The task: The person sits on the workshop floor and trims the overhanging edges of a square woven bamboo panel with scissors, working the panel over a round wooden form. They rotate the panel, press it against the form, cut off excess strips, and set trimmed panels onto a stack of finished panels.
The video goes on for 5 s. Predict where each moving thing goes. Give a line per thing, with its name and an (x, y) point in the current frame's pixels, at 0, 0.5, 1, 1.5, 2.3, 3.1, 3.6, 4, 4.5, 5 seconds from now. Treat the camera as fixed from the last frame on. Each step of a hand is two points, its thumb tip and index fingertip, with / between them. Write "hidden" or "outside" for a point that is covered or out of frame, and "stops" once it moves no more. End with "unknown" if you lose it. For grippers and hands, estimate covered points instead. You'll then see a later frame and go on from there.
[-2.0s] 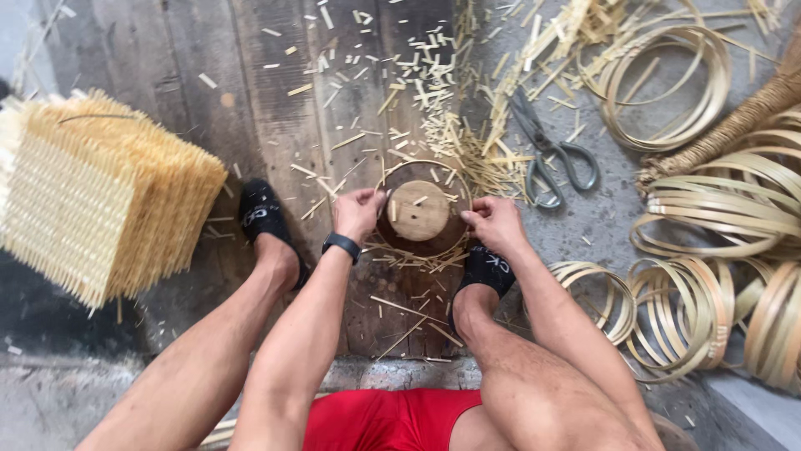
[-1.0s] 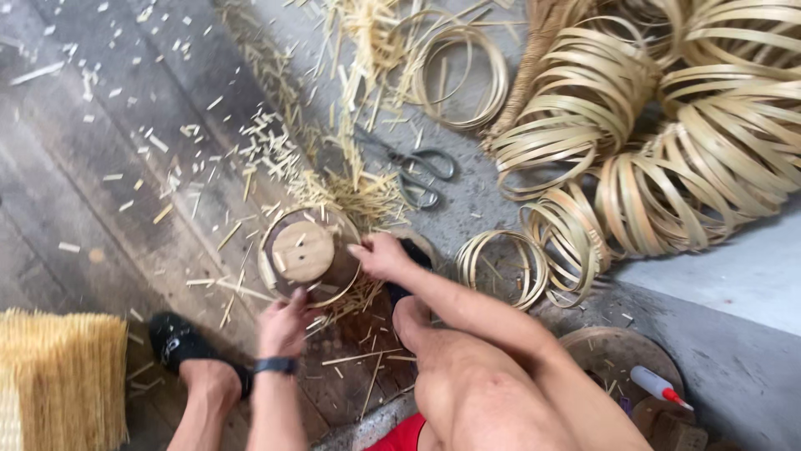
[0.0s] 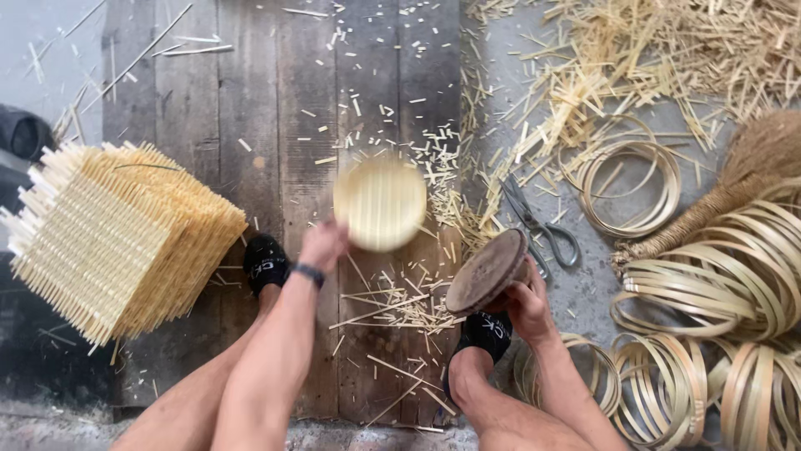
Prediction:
round wooden form with knob: (488, 272) (428, 260) (406, 258) (403, 254) (403, 253) (403, 253) (403, 253) (403, 253) hidden hidden
square woven bamboo panel: (94, 251) (94, 251) (94, 251) (89, 222) (112, 232) (82, 210) (74, 198) (237, 228) (403, 259) (404, 253)
square woven bamboo panel: hidden hidden hidden hidden (127, 227) (106, 206) (99, 184) (109, 192) stops
left hand: (346, 221)/(348, 218) (396, 240)/(396, 239) (168, 266)/(95, 200) (84, 220)/(79, 211) (201, 270)/(140, 243) (202, 227)/(108, 192) (161, 231)/(117, 213) outside (384, 325)/(392, 291) (360, 254)/(355, 245)
right hand: (510, 284)/(508, 246) (470, 252)/(447, 249) (435, 271)/(431, 274) (449, 269)/(442, 280) (453, 281)/(447, 288) (441, 287)/(437, 296) (446, 286)/(442, 293) (451, 282)/(444, 286) (452, 255)/(454, 250) (450, 253)/(455, 247)

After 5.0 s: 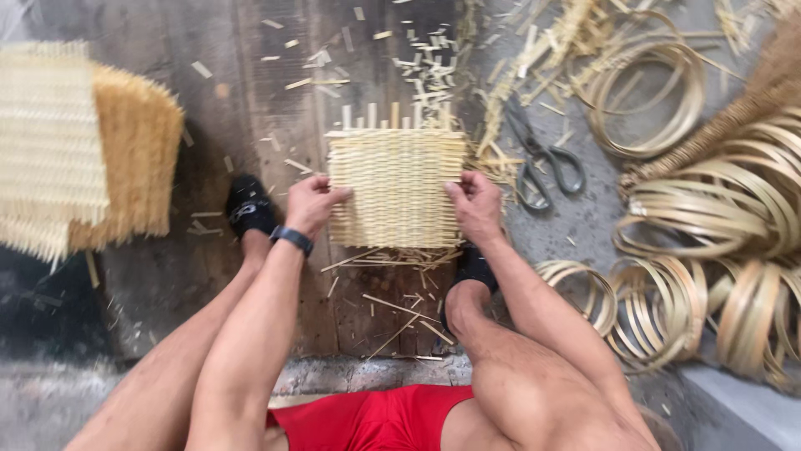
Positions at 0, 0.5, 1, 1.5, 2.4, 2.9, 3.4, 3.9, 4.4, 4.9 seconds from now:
thin bamboo hoop: hidden (652, 94) (680, 102) (495, 226) (440, 249) (408, 240) (393, 205) (398, 188) stops
left hand: (347, 191)/(342, 182) (316, 176)/(286, 162) (300, 158)/(266, 140) (428, 179)/(450, 174) (345, 190)/(380, 202) (340, 177)/(327, 207) (309, 163)/(314, 191) (334, 180)/(334, 171) (343, 184)/(337, 179) (344, 183)/(338, 180)
right hand: (446, 185)/(451, 178) (598, 144)/(616, 131) (654, 143)/(654, 141) (496, 283)/(507, 249) (457, 188)/(451, 183) (463, 184)/(456, 215) (488, 161)/(494, 208) (447, 177)/(453, 168) (445, 180)/(451, 170) (443, 182)/(448, 173)

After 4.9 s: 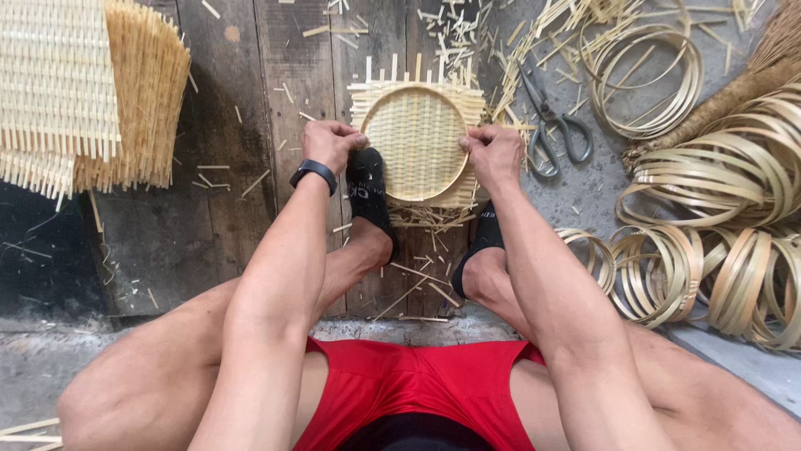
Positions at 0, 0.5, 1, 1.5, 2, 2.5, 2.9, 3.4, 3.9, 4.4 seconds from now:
round wooden form with knob: hidden hidden hidden hidden hidden (429, 153) (427, 149) (426, 135) (428, 136) (439, 139)
square woven bamboo panel: (416, 140) (416, 140) (431, 134) (415, 140) (417, 144) (430, 156) (429, 156) (428, 141) (430, 141) (439, 145)
thin bamboo hoop: (414, 142) (414, 141) (427, 138) (415, 137) (417, 143) (423, 148) (429, 152) (428, 136) (430, 138) (439, 142)
large metal scissors: (548, 119) (548, 119) (548, 119) (548, 119) (548, 119) (548, 119) (549, 126) (536, 184) (508, 156) (501, 134)
left hand: (361, 138)/(355, 135) (361, 141)/(355, 137) (417, 90)/(418, 81) (410, 83)/(412, 86) (423, 103)/(415, 86) (422, 199)/(441, 188) (455, 183)/(442, 125) (456, 160)/(444, 104) (458, 159)/(430, 104) (456, 174)/(453, 110)
right hand: (464, 140)/(469, 131) (462, 139)/(470, 130) (390, 190)/(387, 132) (424, 90)/(430, 74) (493, 51)/(480, 60) (588, 164)/(591, 158) (550, 165)/(570, 138) (524, 197)/(546, 195) (516, 166)/(535, 162) (519, 150)/(538, 138)

